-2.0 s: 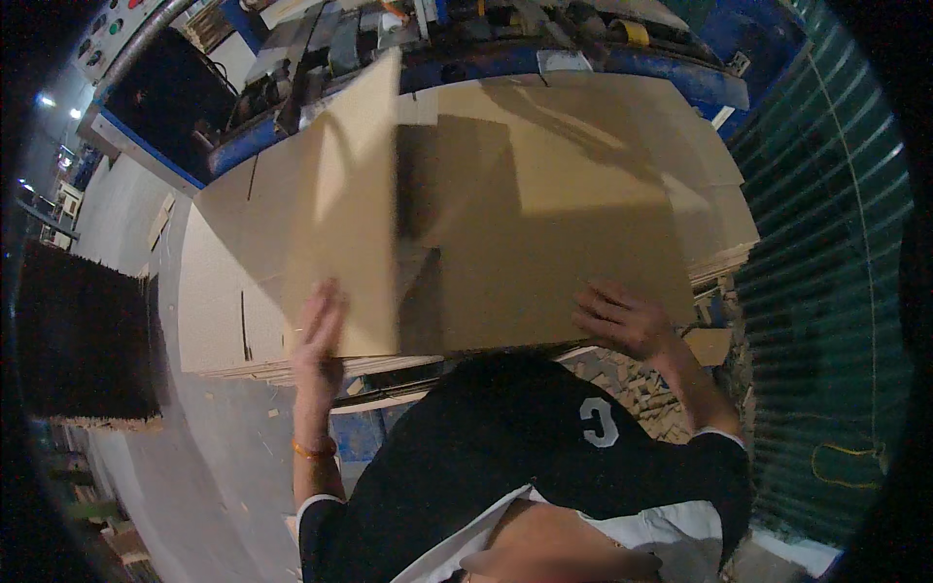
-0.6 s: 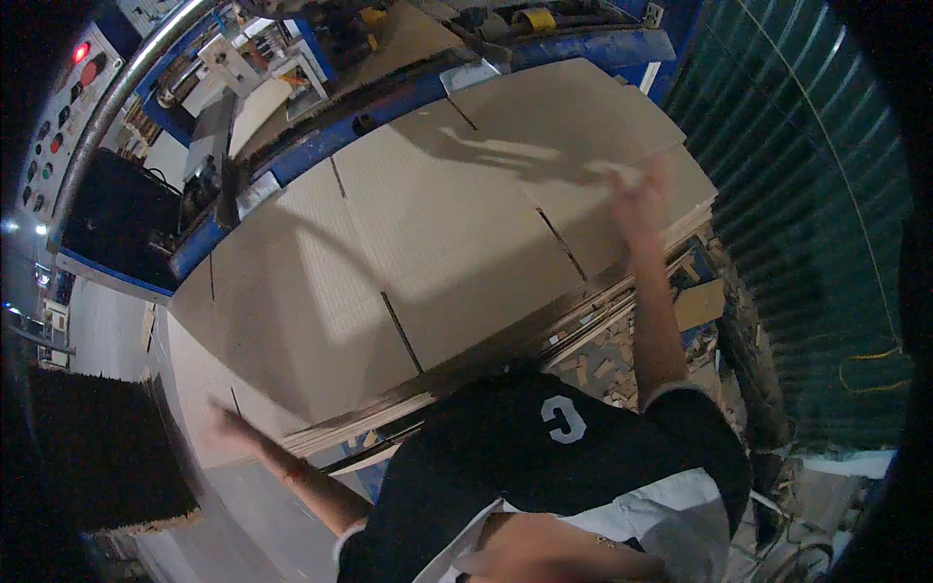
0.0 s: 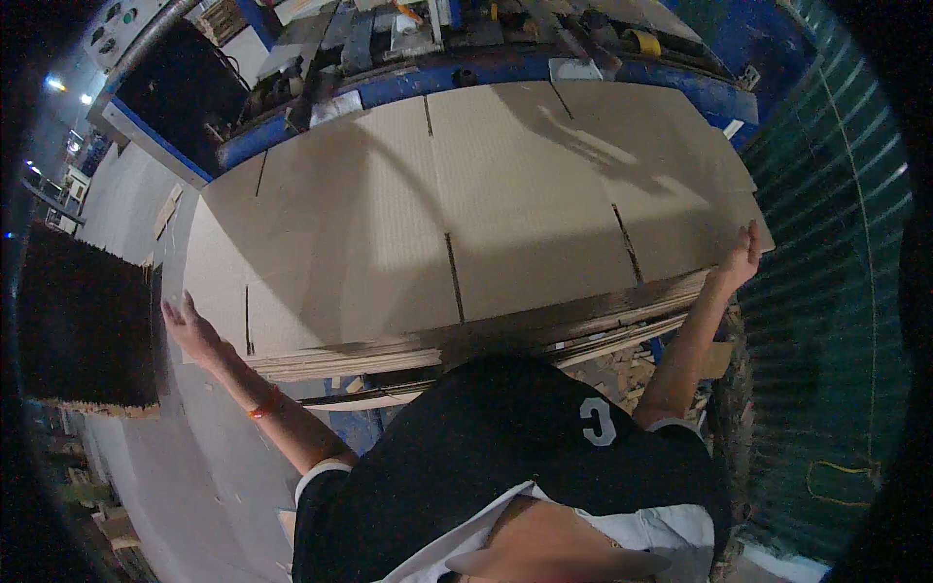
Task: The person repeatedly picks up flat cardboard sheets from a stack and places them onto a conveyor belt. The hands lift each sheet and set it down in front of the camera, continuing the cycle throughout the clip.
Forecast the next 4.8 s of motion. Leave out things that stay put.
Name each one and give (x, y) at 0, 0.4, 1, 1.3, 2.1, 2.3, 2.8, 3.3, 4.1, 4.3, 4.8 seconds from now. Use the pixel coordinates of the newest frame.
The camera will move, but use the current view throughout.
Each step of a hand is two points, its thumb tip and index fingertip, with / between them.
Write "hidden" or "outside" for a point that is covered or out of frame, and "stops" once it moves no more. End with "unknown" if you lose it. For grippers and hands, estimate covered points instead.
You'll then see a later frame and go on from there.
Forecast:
slotted cardboard sheet: (459, 197) (454, 189) (475, 225) (485, 223) (458, 106) (445, 77) hidden hidden hidden hidden hidden
bundle of flat cardboard sheets: (372, 398) (372, 398) (372, 398) (372, 398) (372, 398) (372, 398) (372, 398) (446, 378) (469, 380) (454, 372) (452, 249)
left hand: (185, 295)/(166, 299) (205, 329)/(198, 345) (223, 353)/(214, 339) (355, 346)/(371, 314) (340, 181)/(344, 147) (338, 165)/(327, 129) (408, 411)/(388, 389) (403, 395)/(403, 390) (405, 405)/(402, 402) (372, 407)/(358, 398) (179, 163)/(152, 127)
right hand: (741, 226)/(749, 219) (790, 207)/(800, 200) (719, 264)/(733, 244) (572, 339)/(558, 317) (513, 162)/(510, 128) (520, 129)/(524, 102) (571, 377)/(572, 348) (583, 356)/(585, 353) (543, 384)/(541, 376) (557, 394)/(554, 387) (617, 62)/(624, 12)

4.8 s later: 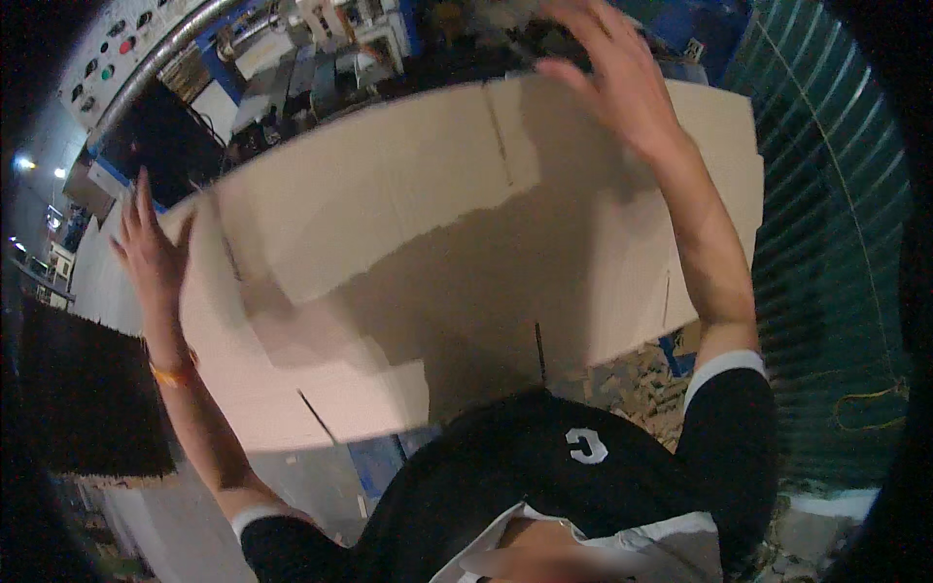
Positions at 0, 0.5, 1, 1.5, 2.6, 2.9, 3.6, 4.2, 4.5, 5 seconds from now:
bundle of flat cardboard sheets: (452, 262) (465, 221) hidden hidden hidden hidden hidden hidden hidden hidden
slotted cardboard sheet: hidden hidden (463, 217) (445, 195) (463, 229) (455, 211) (431, 124) (407, 54) hidden hidden
slotted cardboard sheet: hidden hidden hidden (242, 311) (242, 311) (242, 311) (242, 311) (242, 311) (242, 311) (447, 219)
left hand: (175, 215)/(146, 180) (263, 433)/(260, 425) (238, 370)/(233, 419) (208, 380)/(211, 381) (374, 351)/(391, 316) (363, 340)/(378, 302) (349, 194)/(346, 163) (241, 382)/(223, 395) (233, 367)/(212, 375) (238, 362)/(220, 380)
right hand: (571, 63)/(570, 18) (724, 308)/(721, 303) (681, 214)/(701, 219) (736, 135)/(749, 124) (634, 305)/(616, 289) (619, 278)/(598, 258) (551, 162)/(537, 143) (691, 215)/(719, 204) (705, 199)/(715, 195) (725, 160)/(730, 155)

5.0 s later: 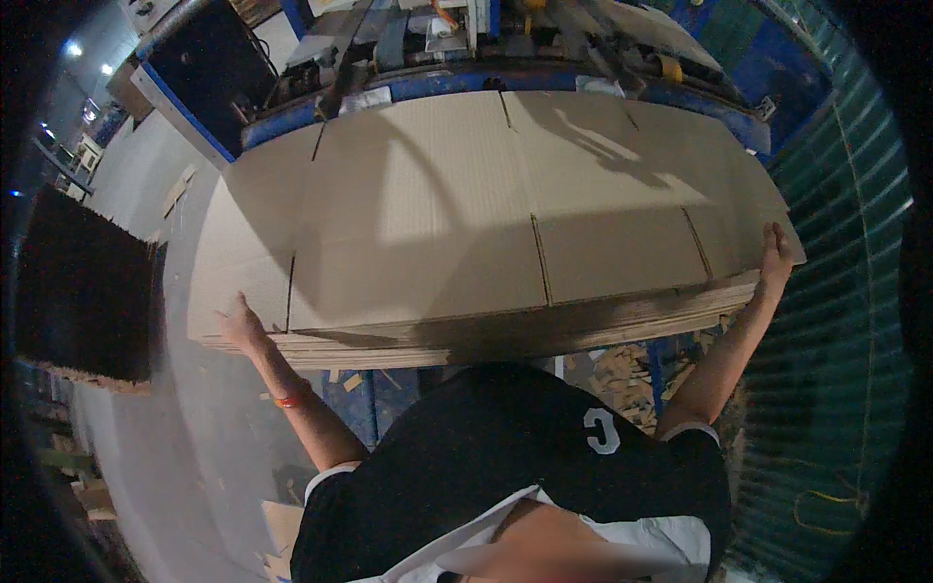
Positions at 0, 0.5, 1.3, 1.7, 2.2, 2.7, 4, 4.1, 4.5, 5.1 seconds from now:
slotted cardboard sheet: (481, 204) (485, 181) (502, 219) (499, 149) (494, 91) hidden hidden hidden hidden hidden
slotted cardboard sheet: hidden hidden (516, 221) (516, 221) (516, 221) (516, 221) (497, 205) (496, 179) (482, 114) (474, 32)
left hand: (237, 292)/(215, 305) (138, 288)/(142, 278) (384, 323)/(404, 291) (374, 232)/(388, 193) (363, 136)/(352, 100) (237, 314)/(238, 319) (373, 297)/(393, 262) (362, 266)/(379, 231) (373, 158)/(376, 119) (239, 296)/(228, 308)
right hand: (768, 225)/(773, 222) (792, 236)/(801, 236) (609, 337)/(595, 316) (599, 242)/(591, 196) (589, 149)/(590, 128) (781, 273)/(773, 268) (567, 305)/(545, 283) (561, 273)/(540, 252) (524, 178)/(514, 155) (745, 256)/(755, 262)

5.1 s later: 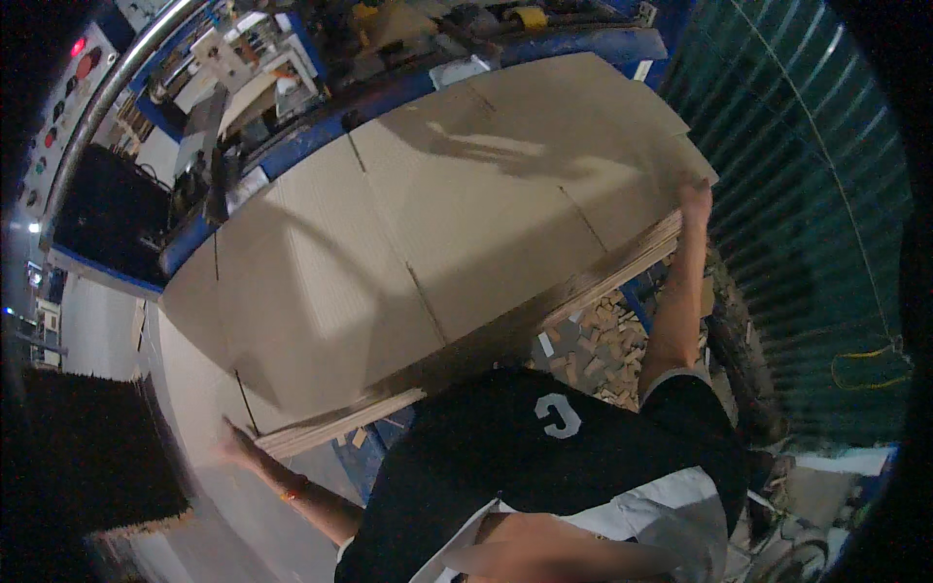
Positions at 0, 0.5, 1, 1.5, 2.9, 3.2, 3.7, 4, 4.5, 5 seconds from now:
slotted cardboard sheet: (415, 233) (388, 245) (383, 271) (381, 227) hidden hidden hidden hidden hidden hidden
slotted cardboard sheet: hidden hidden (186, 393) (186, 393) (355, 257) (360, 263) (388, 271) (380, 254) (338, 159) (300, 103)
left hand: (221, 407)/(218, 420) (185, 449)/(186, 447) (266, 419)/(248, 401) (309, 366)/(302, 329) (165, 455)/(161, 445) (161, 432)/(162, 425) (331, 405)/(335, 372) (316, 389)/(317, 352) (284, 253)/(281, 218) (216, 181)/(183, 155)
right hand: (677, 172)/(690, 173) (714, 139)/(718, 136) (540, 328)/(513, 320) (490, 300)/(464, 271) (666, 175)/(689, 166) (703, 143)/(715, 126) (544, 336)/(519, 330) (541, 304)/(516, 290) (473, 179)/(443, 156) (459, 162)/(451, 135)

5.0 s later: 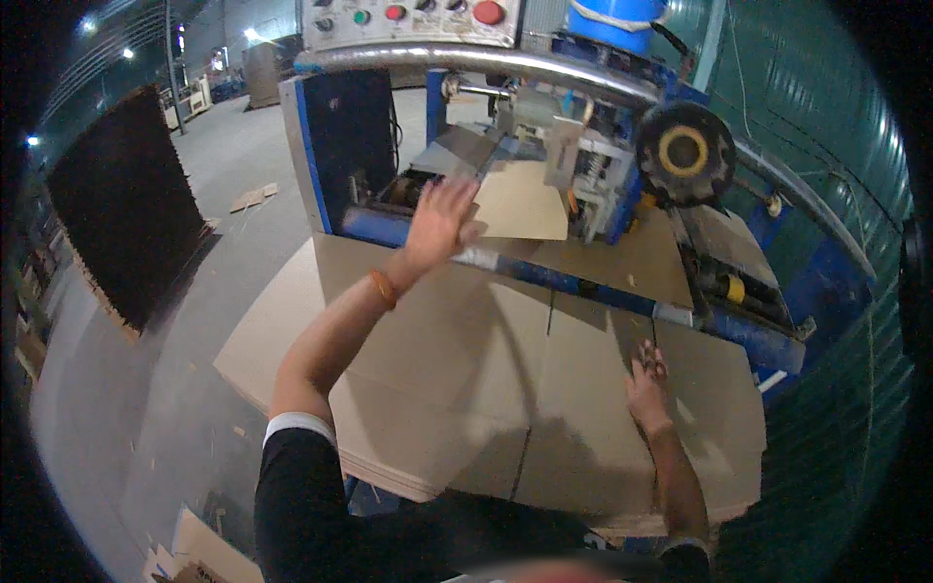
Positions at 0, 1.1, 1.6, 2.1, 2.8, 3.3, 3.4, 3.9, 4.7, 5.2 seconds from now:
slotted cardboard sheet: (525, 394) (525, 394) (527, 392) (554, 420) (558, 421) (577, 335) (579, 317) (594, 235) hidden hidden
slotted cardboard sheet: hidden hidden hidden hidden (541, 427) (541, 427) (541, 427) (541, 427) (573, 418) (561, 418)
left hand: (472, 227)/(474, 182) (369, 83)/(344, 31) (267, 361)/(239, 355) (212, 330)/(209, 324) (414, 466)/(450, 453) (462, 370)/(489, 337) (469, 341)/(490, 306) (309, 325)/(272, 310) (214, 320)/(215, 311) (261, 346)/(256, 328)
right hand: (626, 377)/(635, 353) (693, 498)/(714, 495) (734, 476)/(746, 472) (799, 464)/(812, 452) (586, 543)/(596, 514) (639, 434)/(655, 394) (636, 410)/(650, 376) (724, 452)/(752, 446) (792, 486)/(803, 474) (754, 485)/(758, 484)

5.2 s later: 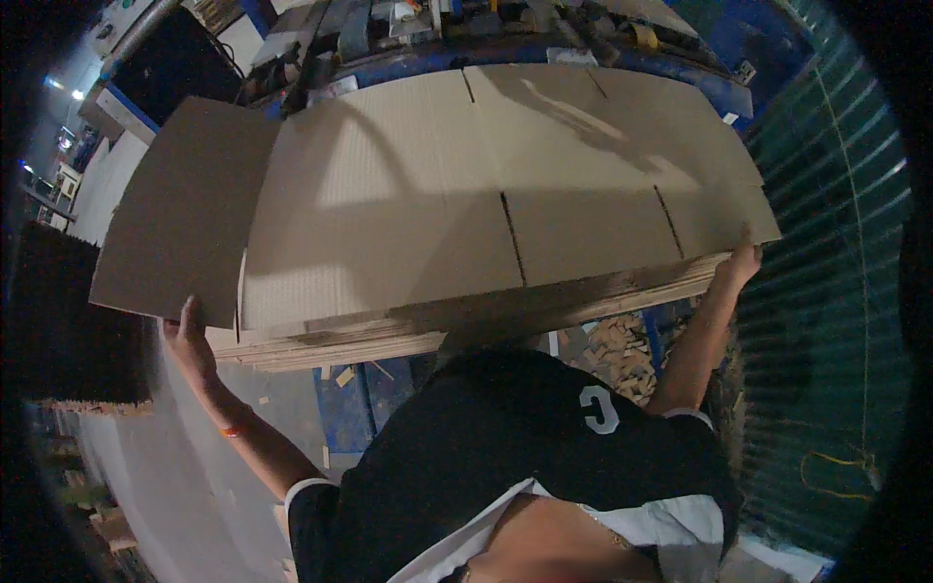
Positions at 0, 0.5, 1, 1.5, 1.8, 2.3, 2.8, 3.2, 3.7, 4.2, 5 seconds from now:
slotted cardboard sheet: (474, 189) (477, 198) (478, 193) (470, 103) (456, 93) (455, 76) (455, 76) hidden hidden hidden hidden
slotted cardboard sheet: hidden hidden (466, 208) (466, 208) (466, 208) (466, 208) (451, 176) (473, 206) (468, 161) (452, 77) hidden
left hand: (191, 302)/(182, 292) (196, 318)/(189, 307) (355, 308)/(374, 269) (339, 175)/(346, 135) (330, 136)/(310, 104) (208, 311)/(200, 322) (150, 298)/(155, 291) (286, 340)/(275, 305) (331, 271)/(343, 233) (343, 137)/(352, 101) (210, 299)/(187, 324)
right hand: (749, 226)/(753, 226) (777, 232)/(785, 217) (589, 314)/(574, 288) (553, 175)/(549, 132) (539, 129)/(547, 95) (695, 215)/(719, 214) (743, 205)/(756, 201) (616, 314)/(599, 300) (589, 260)/(578, 216) (564, 123)/(563, 98) (714, 218)/(728, 214)

